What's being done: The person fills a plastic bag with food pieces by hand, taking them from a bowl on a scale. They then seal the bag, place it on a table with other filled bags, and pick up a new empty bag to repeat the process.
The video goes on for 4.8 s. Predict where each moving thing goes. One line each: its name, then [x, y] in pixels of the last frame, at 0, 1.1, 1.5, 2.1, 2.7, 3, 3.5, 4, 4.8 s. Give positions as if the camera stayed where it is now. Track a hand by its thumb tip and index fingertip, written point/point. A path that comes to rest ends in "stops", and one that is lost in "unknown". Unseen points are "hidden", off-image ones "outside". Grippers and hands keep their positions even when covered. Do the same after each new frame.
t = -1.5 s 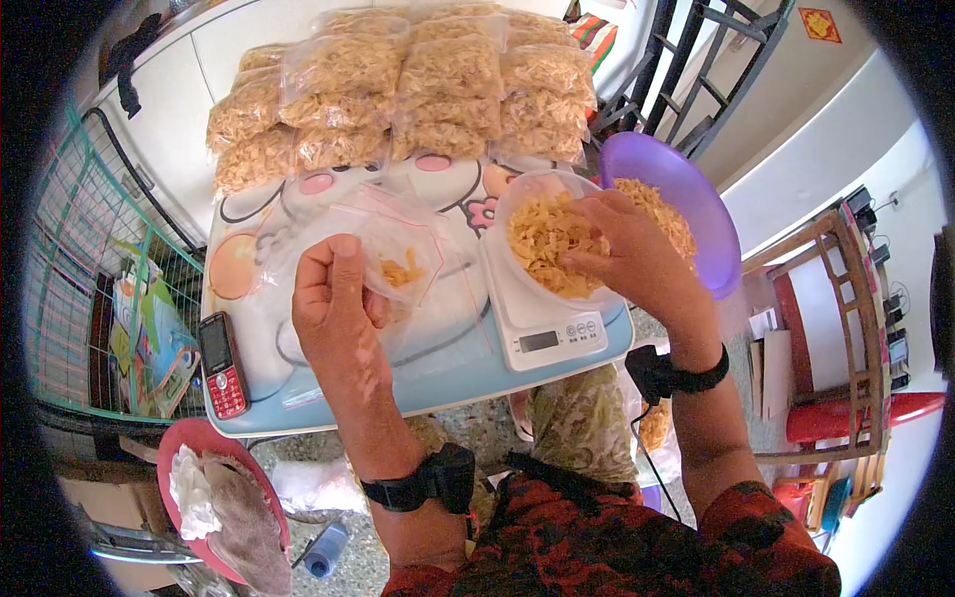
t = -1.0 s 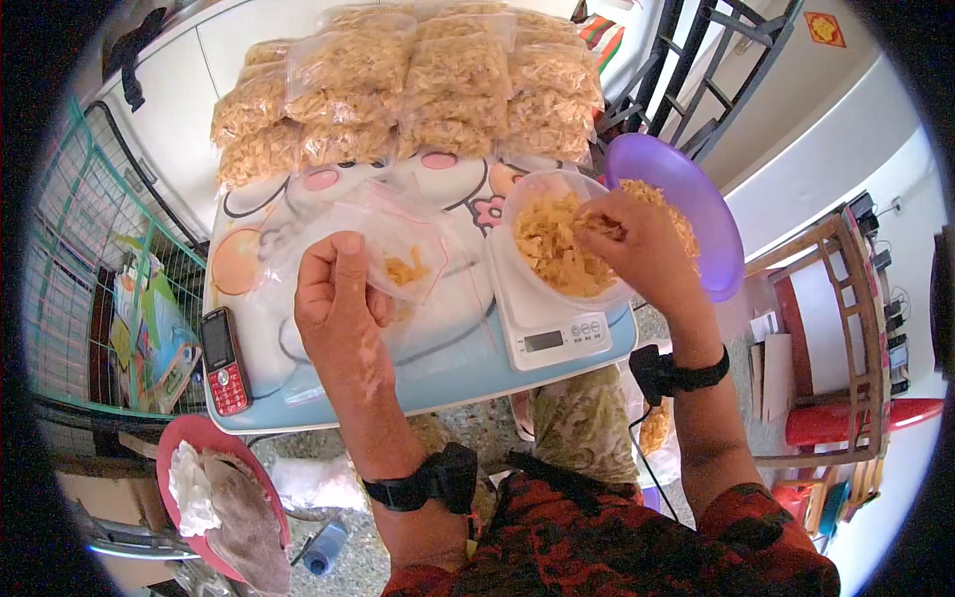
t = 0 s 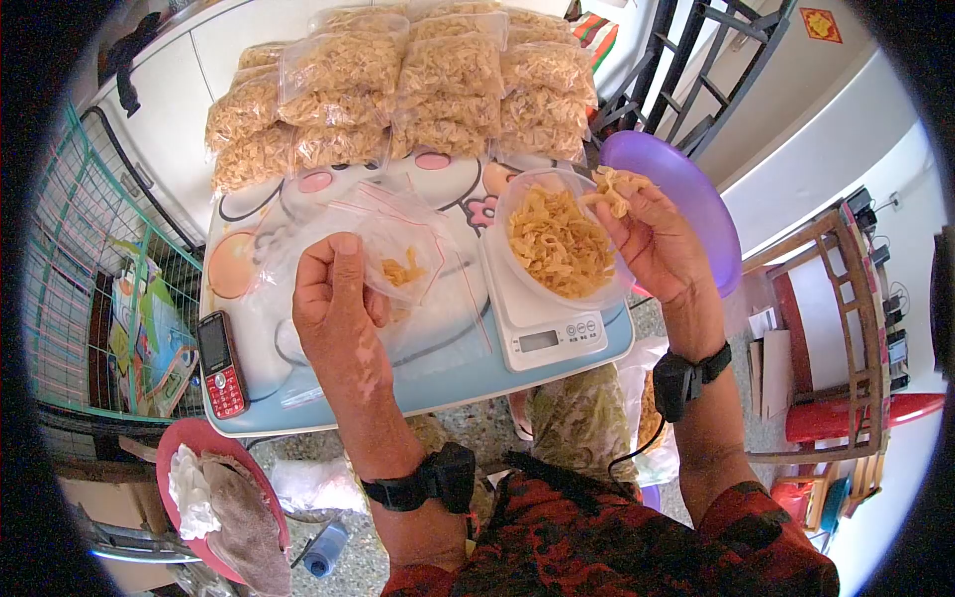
clear zip bag with red seal: [397, 275] [386, 299] [389, 296] [360, 280] [366, 280] [379, 276] [386, 269] [379, 272] [390, 269]
small clump of yellow food strips: [615, 188] [389, 263] [384, 268] hidden hidden hidden hidden hidden hidden
left hand: [347, 236]/[356, 246] [344, 241]/[356, 250] [341, 240]/[353, 249] [313, 247]/[326, 255] [304, 248]/[317, 256] [318, 242]/[331, 250] [330, 234]/[342, 243] [322, 239]/[334, 246] [334, 234]/[346, 242]
right hand: [629, 190]/[615, 174] [389, 272]/[390, 257] [388, 278]/[392, 266] [381, 315]/[368, 297] [560, 227]/[551, 198] [585, 268]/[576, 233] [543, 227]/[531, 184] [565, 205]/[570, 191] [555, 278]/[549, 229]

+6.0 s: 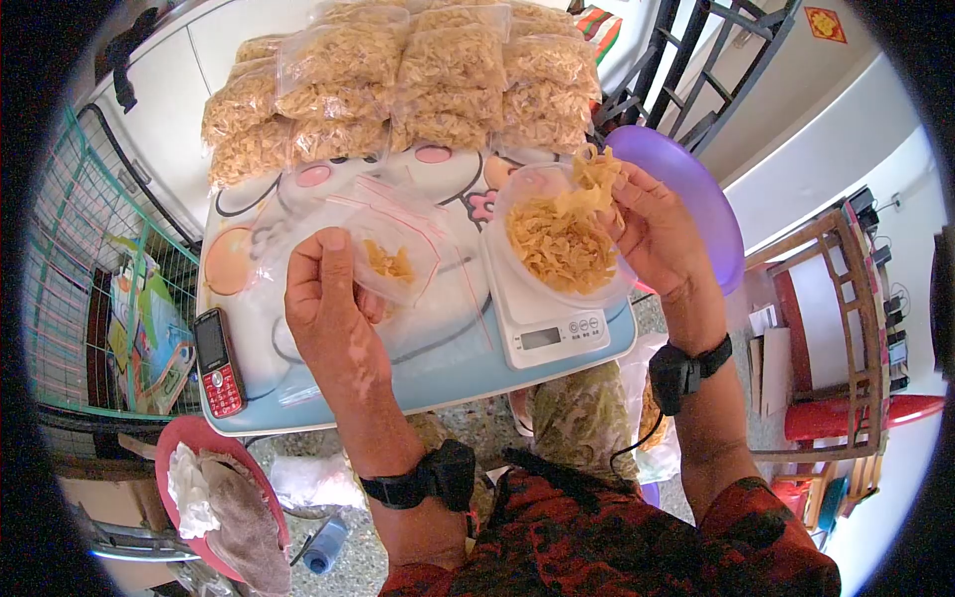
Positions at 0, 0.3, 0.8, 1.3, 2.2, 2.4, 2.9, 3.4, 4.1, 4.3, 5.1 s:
clear zip bag with red seal: [389, 267] [390, 267] [408, 266] [412, 267] [389, 293] [392, 302] [374, 290] [351, 286] [347, 290] [350, 286] [333, 297]
tangled clump of yellow food strips: [592, 182] [597, 175] [593, 174] [505, 170] [400, 270] [391, 272] [368, 278] hidden hidden hidden hidden
left hand: [336, 232]/[342, 238] [336, 231]/[342, 239] [347, 233]/[355, 240] [354, 232]/[367, 238] [349, 238]/[364, 247] [353, 242]/[368, 249] [322, 241]/[336, 253] [309, 251]/[320, 258] [274, 260]/[291, 263] stops
right hand: [620, 177]/[598, 164] [629, 173]/[607, 154] [625, 172]/[607, 157] [530, 174]/[522, 147] [408, 277]/[407, 255] [400, 285]/[407, 269] [407, 304]/[381, 265] [379, 338]/[357, 300] [389, 272]/[389, 236] [376, 260]/[372, 226] [346, 294]/[340, 281]

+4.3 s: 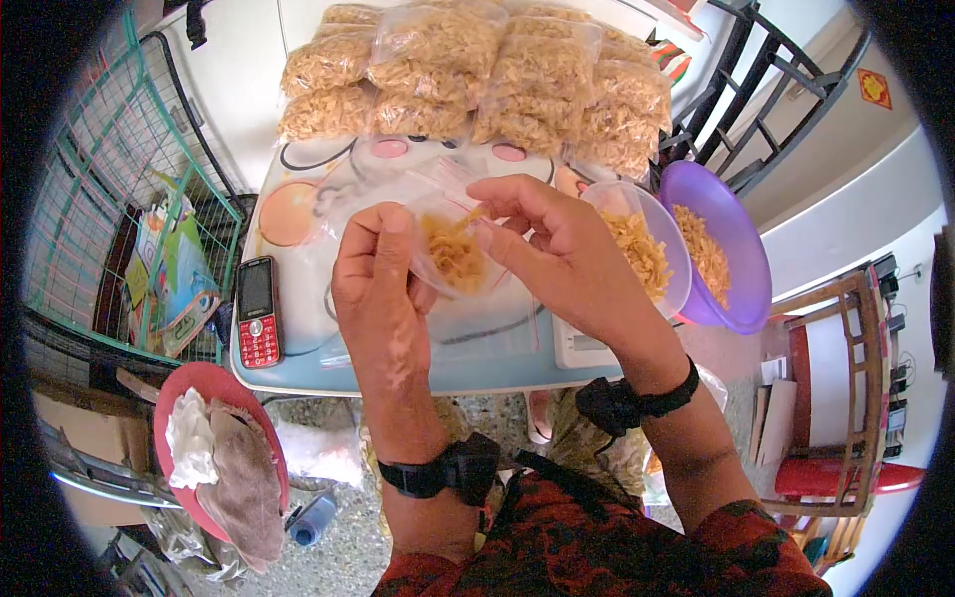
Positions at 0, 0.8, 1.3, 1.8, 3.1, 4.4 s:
clear zip bag with red seal: [452, 254] [431, 261] [418, 257] [434, 256] [457, 258] [460, 241]
left hand: [391, 213]/[400, 218] [382, 213]/[394, 219] [373, 213]/[386, 219] [375, 210]/[391, 216] [321, 218]/[345, 239] [411, 204]/[407, 194]
right hand: [486, 233]/[481, 202] [450, 259]/[449, 246] [437, 273]/[423, 253] [470, 267]/[438, 252] [487, 185]/[489, 177] [521, 213]/[531, 221]

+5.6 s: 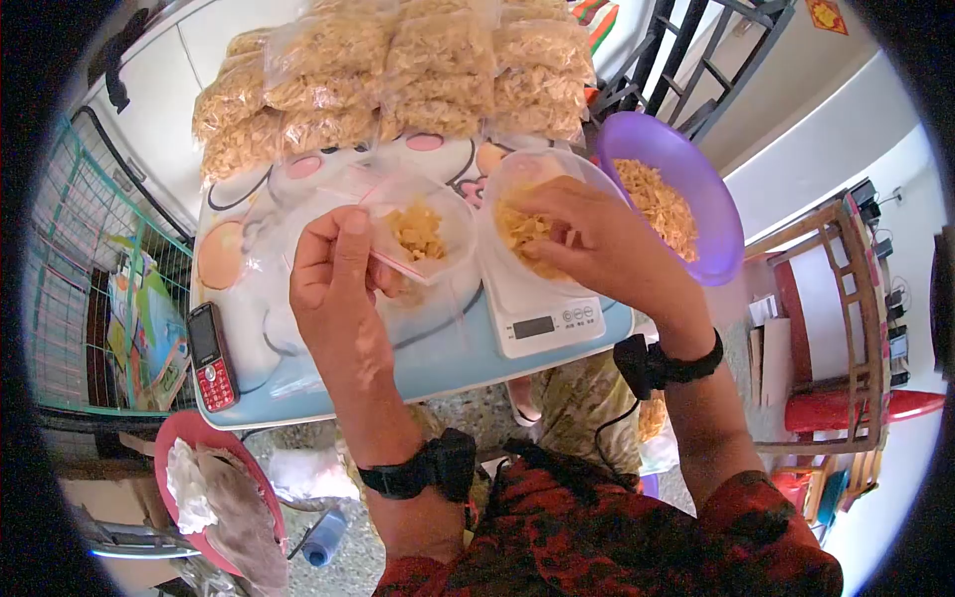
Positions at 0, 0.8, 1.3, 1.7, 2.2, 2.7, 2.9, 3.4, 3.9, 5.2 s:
clear zip bag with red seal: [416, 242] [409, 242] [413, 241] [413, 241] [409, 240] [412, 239] [413, 238] [410, 239] [416, 237] [396, 262]
clump of yellow food strips: hidden hidden hidden hidden hidden hidden hidden [579, 195] [586, 182] [398, 242]
right hand: [545, 246]/[526, 206] [592, 192]/[596, 177] [588, 222]/[587, 196] [546, 239]/[547, 201] [587, 202]/[588, 196] [564, 227]/[569, 194] [562, 256]/[557, 212] [567, 206]/[564, 193] [602, 173]/[570, 165] [405, 253]/[404, 225]

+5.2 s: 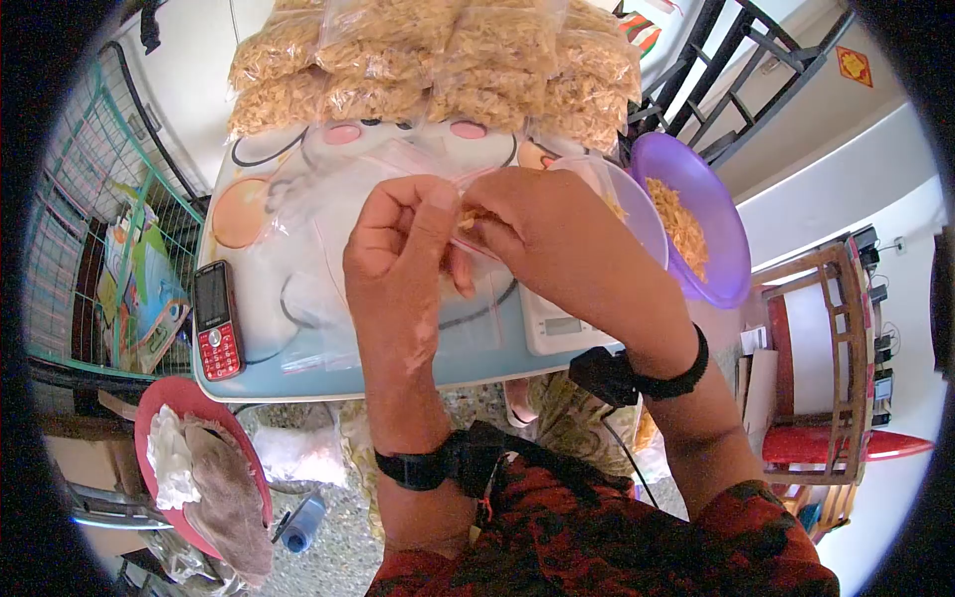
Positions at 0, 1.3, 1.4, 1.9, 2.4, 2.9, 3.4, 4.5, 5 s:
clear zip bag with red seal: [469, 239] [462, 234] [460, 233] [463, 231] [472, 226] [487, 235] [463, 229] [531, 238] [542, 220]
left hand: [436, 186]/[447, 192] [431, 187]/[440, 194] [427, 184]/[437, 192] [425, 181]/[432, 194] [421, 180]/[432, 178] [431, 184]/[441, 191] [388, 183]/[396, 181] [487, 167]/[485, 174] [522, 141]/[512, 151]
right hand: [476, 231]/[475, 203] [470, 276]/[454, 245] [468, 274]/[456, 245] [482, 282]/[472, 262] [610, 244]/[600, 222] [681, 355]/[667, 337] [703, 394]/[684, 380] [733, 398]/[725, 383] [721, 307]/[715, 291]

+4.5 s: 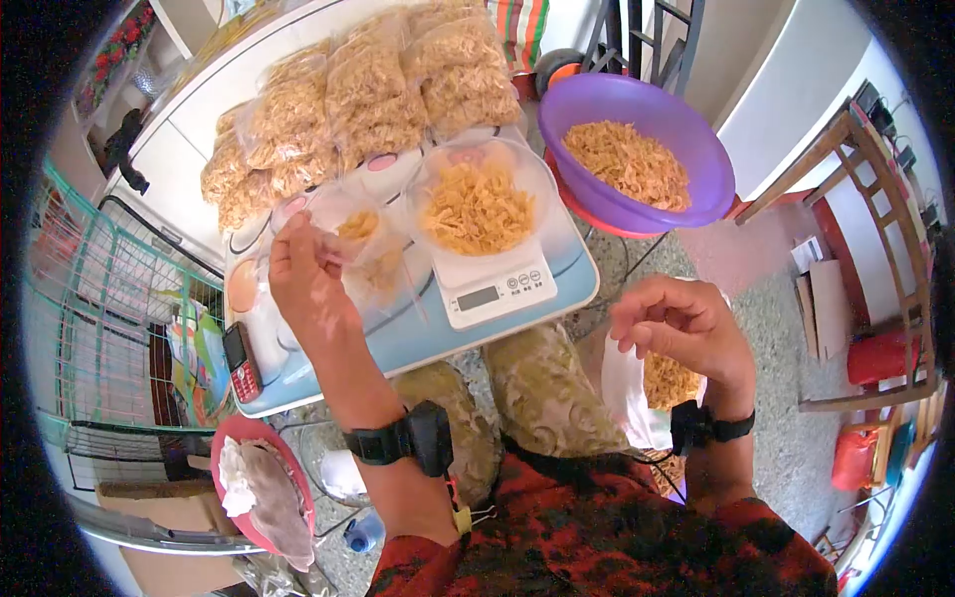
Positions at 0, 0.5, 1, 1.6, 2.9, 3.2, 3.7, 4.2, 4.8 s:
clear zip bag with red seal: [363, 243] [373, 225] [368, 221] [338, 224] [358, 220] [357, 218] [354, 215] [354, 220] [338, 226]
clump of yellow food strips: hidden hidden hidden hidden [475, 171] [474, 162] [482, 157] [359, 189] [347, 219]
left hand: [296, 218]/[309, 218] [330, 181]/[335, 188] [339, 193]/[343, 189] [296, 206]/[298, 200] [329, 197]/[331, 192] [326, 195]/[328, 190] [326, 190]/[331, 186] [328, 193]/[328, 185] [313, 203]/[313, 196]
right hand: [636, 333]/[625, 316] [580, 229]/[576, 214] [491, 198]/[470, 158] [469, 187]/[471, 164] [476, 174]/[481, 162] [483, 155]/[479, 147] [493, 150]/[486, 138] [372, 189]/[372, 170] [358, 223]/[349, 204]

